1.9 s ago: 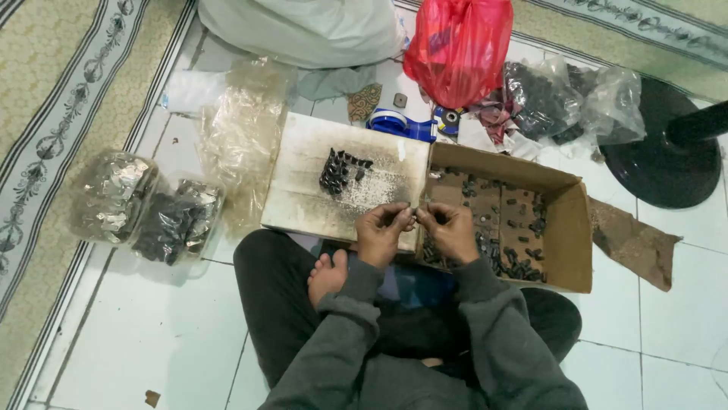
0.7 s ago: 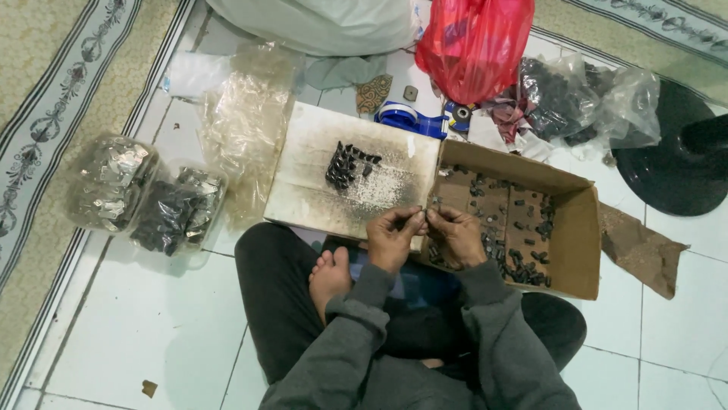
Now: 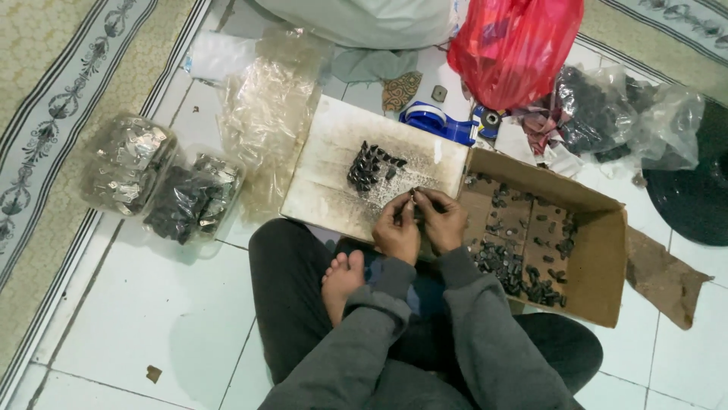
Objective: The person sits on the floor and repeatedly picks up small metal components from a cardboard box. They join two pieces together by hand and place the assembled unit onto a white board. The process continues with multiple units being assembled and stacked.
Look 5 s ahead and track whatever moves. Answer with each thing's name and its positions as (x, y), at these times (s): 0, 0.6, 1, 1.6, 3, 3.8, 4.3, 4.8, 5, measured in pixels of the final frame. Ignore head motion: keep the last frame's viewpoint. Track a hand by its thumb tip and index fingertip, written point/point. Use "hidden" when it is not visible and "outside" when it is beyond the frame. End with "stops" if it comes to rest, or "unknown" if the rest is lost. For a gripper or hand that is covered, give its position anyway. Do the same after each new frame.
small dark metal assembly: (413, 194) (386, 169) (387, 172) hidden hidden hidden hidden hidden hidden
small black metal cap: hidden hidden hidden hidden hidden (492, 185) (523, 198) (463, 205) (455, 205)
small metal pin: hidden hidden hidden hidden hidden (481, 197) (501, 205) (454, 204) (448, 204)
left hand: (405, 204)/(405, 196) (391, 201)/(400, 192) (392, 207)/(402, 203) (488, 231)/(489, 225) (493, 202)/(487, 203) (484, 195)/(479, 194) (498, 207)/(497, 204) (451, 207)/(449, 200) (443, 208)/(443, 201)
right hand: (413, 193)/(418, 189) (396, 184)/(398, 185) (399, 191)/(399, 193) (525, 221)/(525, 218) (494, 215)/(495, 210) (496, 187)/(495, 189) (528, 200)/(524, 200) (468, 204)/(470, 200) (465, 204)/(465, 201)

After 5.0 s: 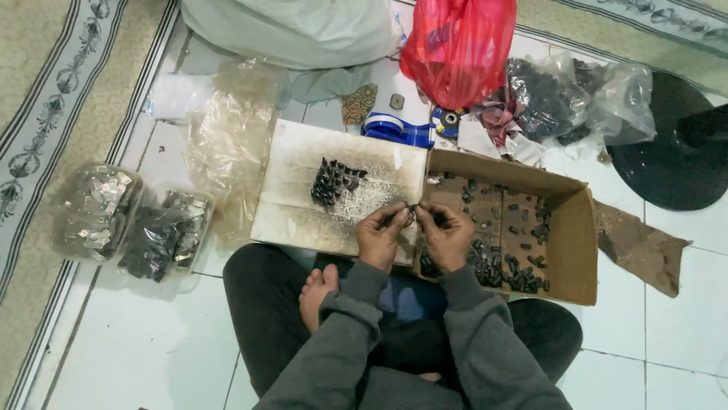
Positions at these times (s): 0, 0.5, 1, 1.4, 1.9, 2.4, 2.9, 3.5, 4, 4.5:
small black metal cap: (414, 208) (407, 217) (400, 215) (395, 213) (367, 197) (350, 179) (347, 179) hidden hidden hidden
left hand: (404, 213)/(403, 206) (404, 218)/(403, 211) (393, 216)/(393, 210) (390, 217)/(389, 211) (363, 209)/(363, 203) (354, 209)/(363, 204) (351, 208)/(357, 203) (383, 215)/(386, 211) (439, 213)/(443, 202) (452, 181)/(458, 172)
right hand: (423, 206)/(423, 202) (409, 216)/(411, 214) (403, 217)/(402, 216) (396, 218)/(396, 214) (370, 198)/(369, 195) (364, 188)/(357, 178) (361, 185)/(355, 174) (407, 194)/(406, 186) (462, 210)/(459, 204) (450, 220)/(450, 207)

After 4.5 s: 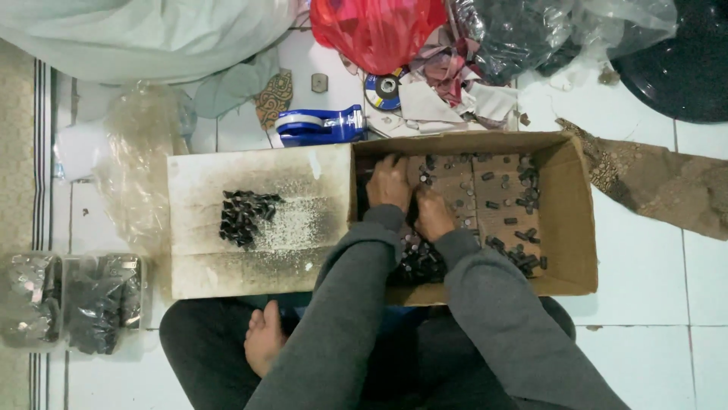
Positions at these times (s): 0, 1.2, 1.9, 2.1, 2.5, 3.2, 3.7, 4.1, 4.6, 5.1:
small black metal cap: hidden (349, 233) (316, 247) (319, 247) (317, 252) (306, 251) (314, 256) (316, 257) (303, 243) (262, 240)
small metal pin: hidden (334, 232) (305, 247) (304, 248) hidden hidden hidden hidden hidden hidden
left hand: (399, 175)/(405, 161) (329, 240)/(324, 231) (303, 253)/(298, 243) (305, 252)/(300, 244) (307, 255)/(303, 246) (297, 256)/(296, 248) (308, 256)/(306, 249) (313, 255)/(313, 247) (293, 247)/(289, 244) (268, 276)/(267, 265)
right hand: (417, 212)/(414, 197) (351, 232)/(357, 225) (322, 248)/(321, 243) (328, 247)/(324, 242) (331, 247)/(324, 243) (311, 261)/(312, 244) (318, 262)/(318, 249) (316, 268)/(315, 253) (305, 252)/(308, 240) (279, 240)/(273, 234)

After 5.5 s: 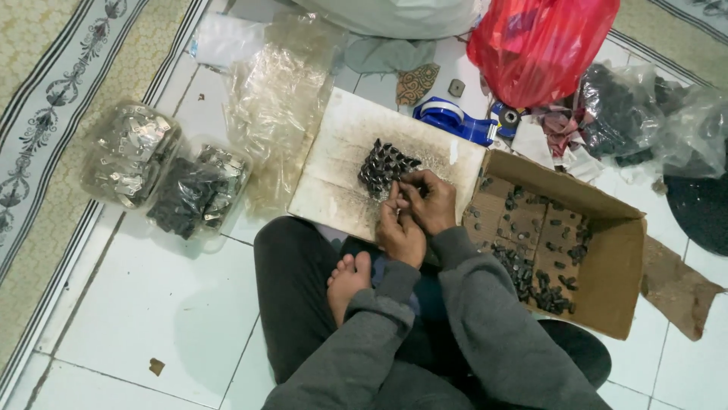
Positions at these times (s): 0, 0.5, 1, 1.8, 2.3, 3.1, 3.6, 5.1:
small black metal cap: hidden hidden hidden hidden (514, 204) (508, 211) (469, 207) (459, 214)
small metal pin: hidden hidden hidden hidden hidden (488, 208) (462, 205) hidden
left hand: (401, 210)/(407, 211) (394, 208)/(400, 207) (436, 221)/(442, 221) (493, 208)/(497, 200) (491, 221)/(480, 206) (487, 210)/(481, 204) (463, 207)/(454, 197) (459, 213)/(450, 204)
right hand: (405, 185)/(403, 178) (401, 183)/(402, 178) (459, 203)/(463, 199) (472, 232)/(469, 220) (519, 207)/(518, 202) (514, 214)/(515, 208) (475, 211)/(476, 206) (457, 220)/(458, 214)

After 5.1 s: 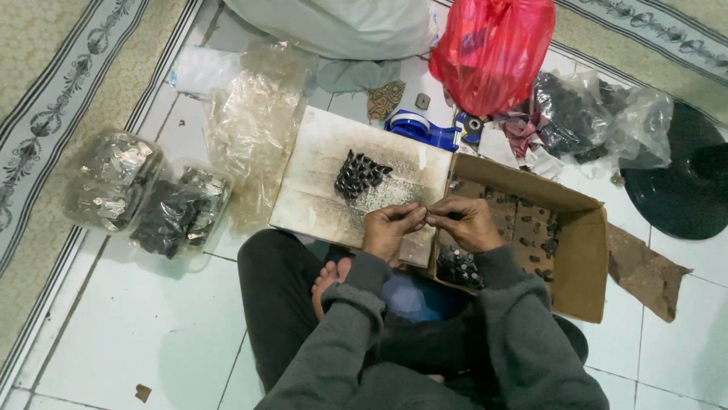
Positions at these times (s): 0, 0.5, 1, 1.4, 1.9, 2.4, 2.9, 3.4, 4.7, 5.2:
small black metal cap: (427, 213) (394, 207) (363, 200) (360, 198) hidden hidden hidden hidden hidden hidden
small black metal cap: hidden hidden hidden hidden hidden hidden hidden (516, 217) (495, 209) (455, 207)
small metal pin: hidden hidden hidden hidden hidden hidden hidden hidden (476, 206) (449, 205)
left hand: (426, 212)/(419, 204) (389, 208)/(379, 210) (364, 224)/(369, 224) (357, 220)/(363, 224) (420, 235)/(424, 235) (469, 218)/(466, 218) (480, 244)/(480, 243) (480, 240)/(480, 233) (473, 205)/(470, 202) (449, 205)/(442, 200)
right hand: (425, 217)/(425, 212) (396, 214)/(399, 208) (370, 203)/(369, 197) (367, 200)/(367, 193) (440, 213)/(441, 203) (505, 230)/(507, 226) (528, 221)/(530, 219) (520, 211)/(522, 217) (502, 211)/(505, 200) (462, 209)/(462, 203)

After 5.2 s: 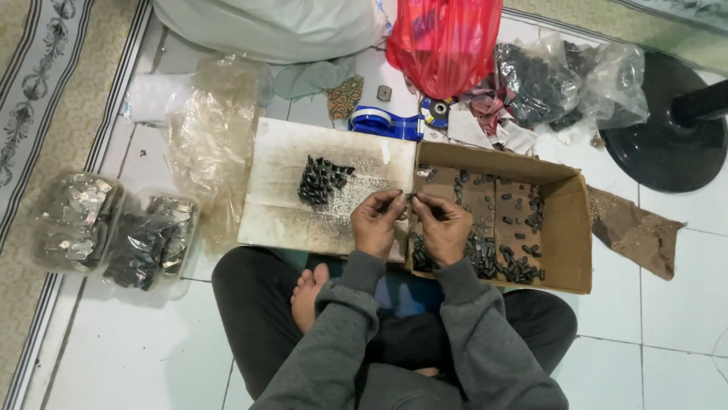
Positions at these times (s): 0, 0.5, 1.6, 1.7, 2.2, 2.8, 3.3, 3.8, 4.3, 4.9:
small black metal cap: (413, 198) (395, 204) (379, 205) (375, 205) (336, 197) (330, 195) hidden hidden hidden hidden
left hand: (405, 197)/(399, 193) (390, 201)/(389, 198) (378, 204)/(377, 202) (371, 208)/(362, 207) (337, 220)/(336, 214) (336, 223)/(334, 221) (404, 233)/(409, 230) (443, 209)/(440, 200) (426, 163)/(417, 165) (440, 174)/(435, 168)
right hand: (419, 199)/(419, 193) (398, 205)/(399, 197) (380, 210)/(380, 203) (377, 212)/(379, 206) (346, 200)/(345, 193) (338, 200)/(336, 191) (436, 211)/(437, 204) (493, 202)/(494, 198) (474, 180)/(475, 175) (473, 195)/(474, 188)

